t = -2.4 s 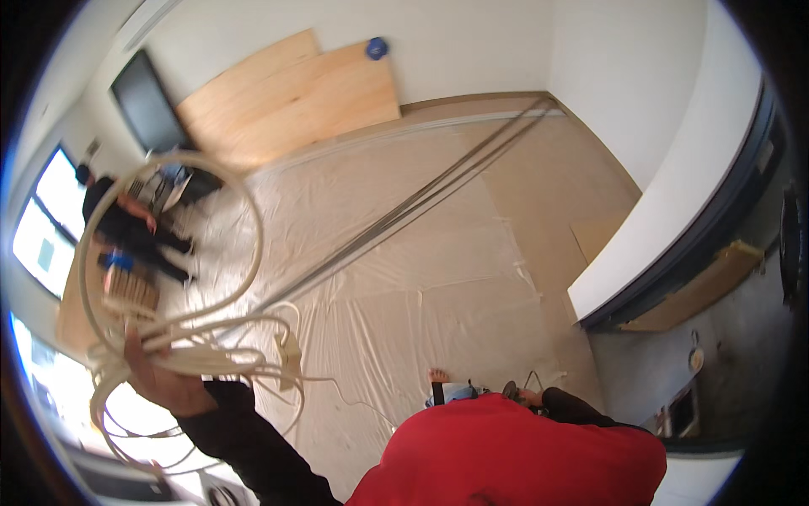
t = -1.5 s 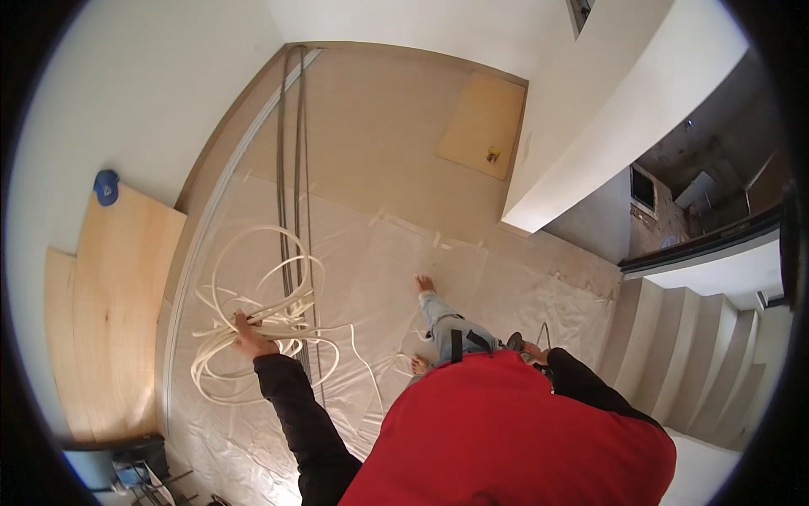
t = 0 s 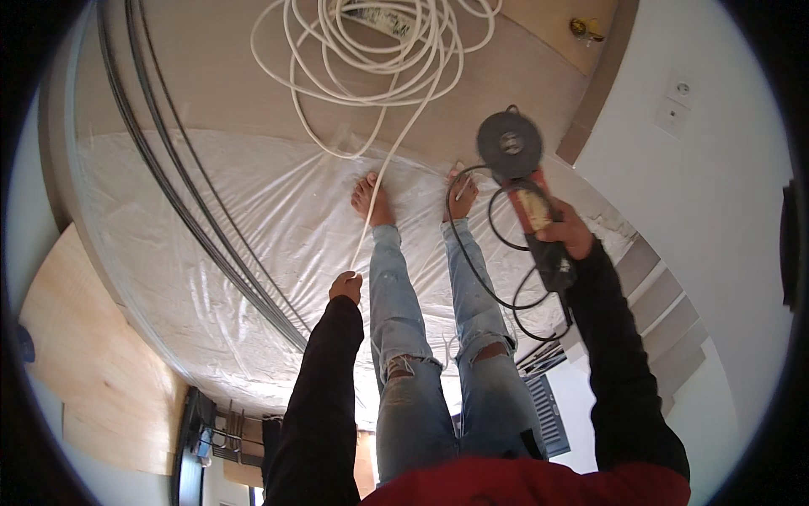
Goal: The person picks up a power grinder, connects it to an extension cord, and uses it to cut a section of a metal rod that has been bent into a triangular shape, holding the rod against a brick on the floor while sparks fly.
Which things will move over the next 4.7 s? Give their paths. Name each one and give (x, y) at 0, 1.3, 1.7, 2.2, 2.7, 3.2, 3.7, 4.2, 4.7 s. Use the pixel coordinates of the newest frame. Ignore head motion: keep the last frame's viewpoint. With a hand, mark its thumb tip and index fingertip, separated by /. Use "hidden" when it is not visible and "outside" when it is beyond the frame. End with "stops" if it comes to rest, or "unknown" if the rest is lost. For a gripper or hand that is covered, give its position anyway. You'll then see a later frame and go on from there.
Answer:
white extension cord with power strip: (377, 32) (348, 101) (348, 101) (340, 92) (364, 65) (478, 26) outside outside outside
red and black angle grinder: (528, 196) (570, 208) (571, 213) (549, 206) (536, 214) stops
metal rod bent into a triangle: hidden (521, 164) (528, 163) (526, 164) (539, 163) stops
left hand: (360, 274)/(351, 272) (416, 230)/(415, 208) (446, 231)/(453, 202) (378, 215)/(361, 206) (368, 237)/(363, 246) (384, 358)/(392, 361) unknown
right hand: (543, 237)/(528, 209) (587, 234)/(574, 215) (582, 240)/(579, 219) (554, 232)/(549, 213) (535, 228)/(538, 217) (448, 266)/(443, 256) (398, 233)/(394, 248) (696, 190)/(685, 193) (661, 77)/(651, 73)

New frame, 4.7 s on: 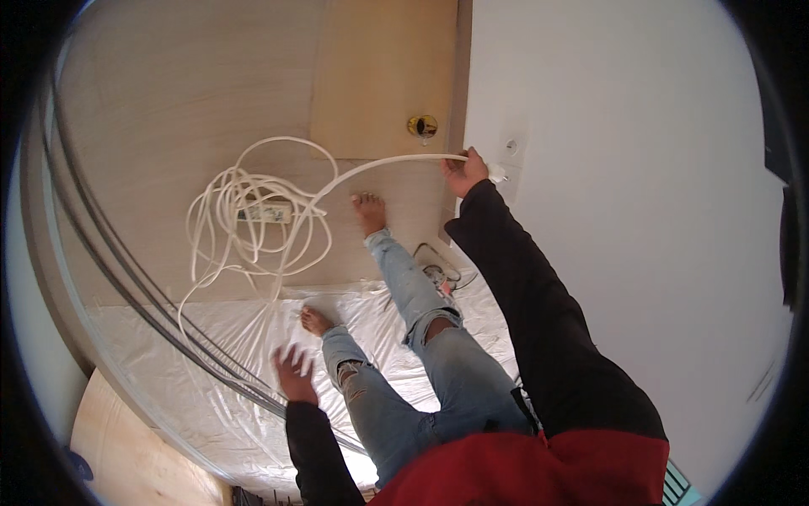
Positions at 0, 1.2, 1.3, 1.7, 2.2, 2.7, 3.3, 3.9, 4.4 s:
white extension cord with power strip: (262, 215) (270, 199) (264, 206) (258, 216) (259, 215) (258, 218) (259, 217) (277, 224) (273, 207)
left hand: (287, 367)/(287, 355) (405, 161)/(403, 168) (405, 152)/(402, 163) (396, 146)/(387, 141) (474, 296)/(458, 289) (474, 295)/(459, 288) (470, 290)/(454, 282) (466, 289)/(452, 280) (454, 292)/(445, 284)
right hand: (465, 146)/(453, 151) (489, 156)/(476, 148) (492, 155)/(481, 151) (489, 154)/(487, 147) (505, 151)/(506, 139) (509, 150)/(506, 138) (517, 148)/(514, 135) (513, 144)/(517, 132) (399, 195)/(394, 183)

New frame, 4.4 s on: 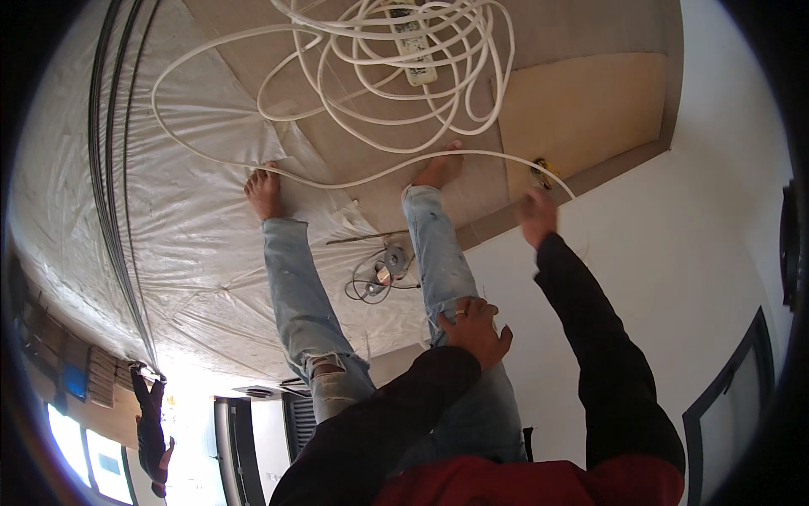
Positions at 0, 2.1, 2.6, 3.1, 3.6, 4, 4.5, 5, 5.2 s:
white extension cord with power strip: (411, 53) hidden outside (202, 502) (201, 457) (184, 423) (175, 410) (172, 400) (171, 396)
left hand: (503, 330)/(491, 312) (258, 399)/(260, 390) (296, 409)/(298, 404) (299, 410)/(300, 405) (272, 410)/(274, 408) (252, 424)/(253, 422) (232, 419)/(233, 415) (207, 414)/(210, 411) (200, 413)/(202, 410)

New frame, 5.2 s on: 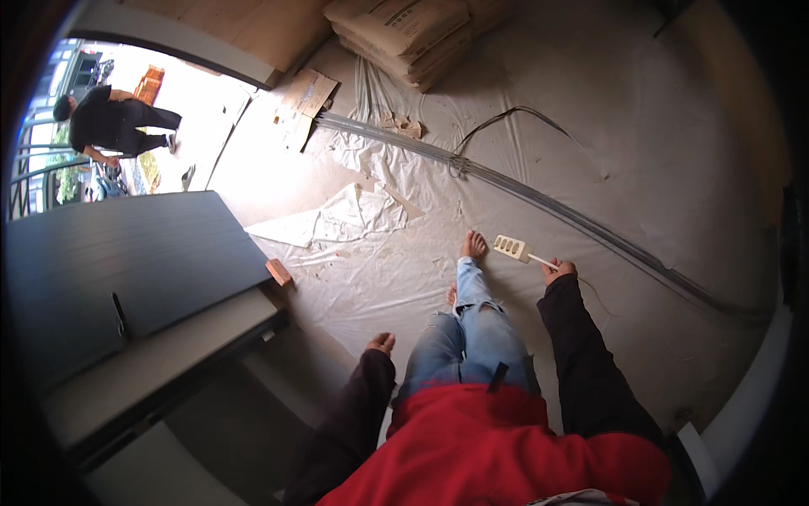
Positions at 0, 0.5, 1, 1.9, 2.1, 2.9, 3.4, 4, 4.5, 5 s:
white extension cord with power strip: (512, 248) (494, 216) (499, 201) (482, 206) stops
gray tie strap: (475, 130) (475, 130) (475, 130) (458, 166) (456, 166) (450, 164) (517, 160) (485, 192) (469, 192) (469, 193)
left hand: (394, 331)/(391, 331) (460, 277)/(455, 274) (482, 248)/(480, 251) (478, 235)/(479, 238) (478, 234)/(479, 237) (475, 223)/(477, 225) (472, 219)/(474, 221) stops
right hand: (567, 261)/(560, 258) (548, 241)/(543, 241) (509, 198)/(512, 201) (471, 173)/(474, 182) (469, 173)/(471, 180) (460, 178)/(462, 172) (518, 157)/(514, 165) (499, 171)/(510, 174) (471, 177)/(471, 177) (477, 173)/(477, 175)

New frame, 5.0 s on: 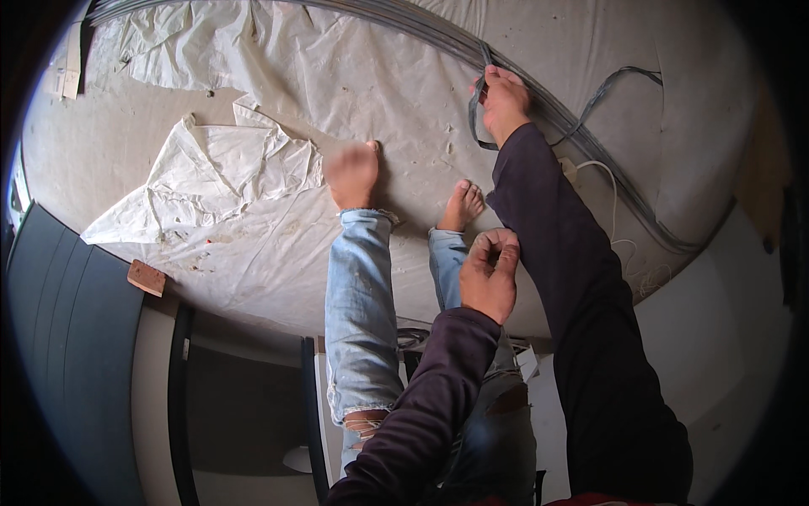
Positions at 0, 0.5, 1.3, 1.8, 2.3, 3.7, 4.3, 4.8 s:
gray tie strap: (475, 124) (473, 123) (538, 119) (511, 71) (596, 93) (500, 132) (487, 122) (489, 126)
right hand: (489, 66)/(487, 69) (480, 78)/(481, 80) (495, 81)/(495, 77) (512, 66)/(515, 57) (481, 69)/(489, 61) (485, 55)/(483, 52) (492, 40)/(493, 40) (480, 73)/(479, 78)

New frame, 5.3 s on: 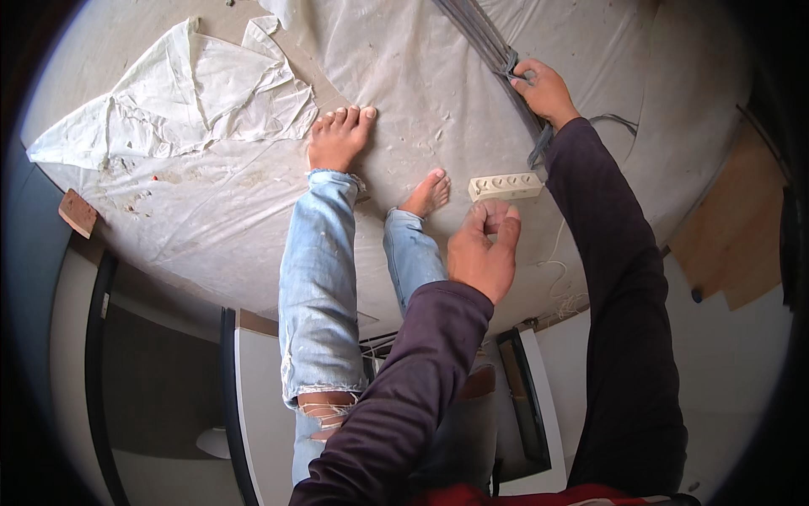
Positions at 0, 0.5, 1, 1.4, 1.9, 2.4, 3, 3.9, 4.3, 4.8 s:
gray tie strap: (541, 142) (536, 137) (520, 143) (525, 144) (508, 124) (492, 77) (494, 76) (484, 81) (495, 88) (496, 87)
left hand: (511, 213)/(506, 214) (523, 189)/(517, 190) (497, 130)/(493, 140) (483, 87)/(485, 98) (479, 89)/(486, 95) (482, 79)/(484, 92) (480, 82)/(477, 86) (472, 67)/(473, 76) (476, 65)/(476, 73) (483, 56)/(476, 69)
right hand: (517, 76)/(519, 81) (515, 80)/(516, 84) (503, 87)/(499, 92) (500, 91)/(494, 98) (484, 65)/(490, 78) (490, 65)/(494, 76) (496, 57)/(499, 71) (488, 91)/(483, 102) (507, 104)/(498, 122) (511, 104)/(508, 119)

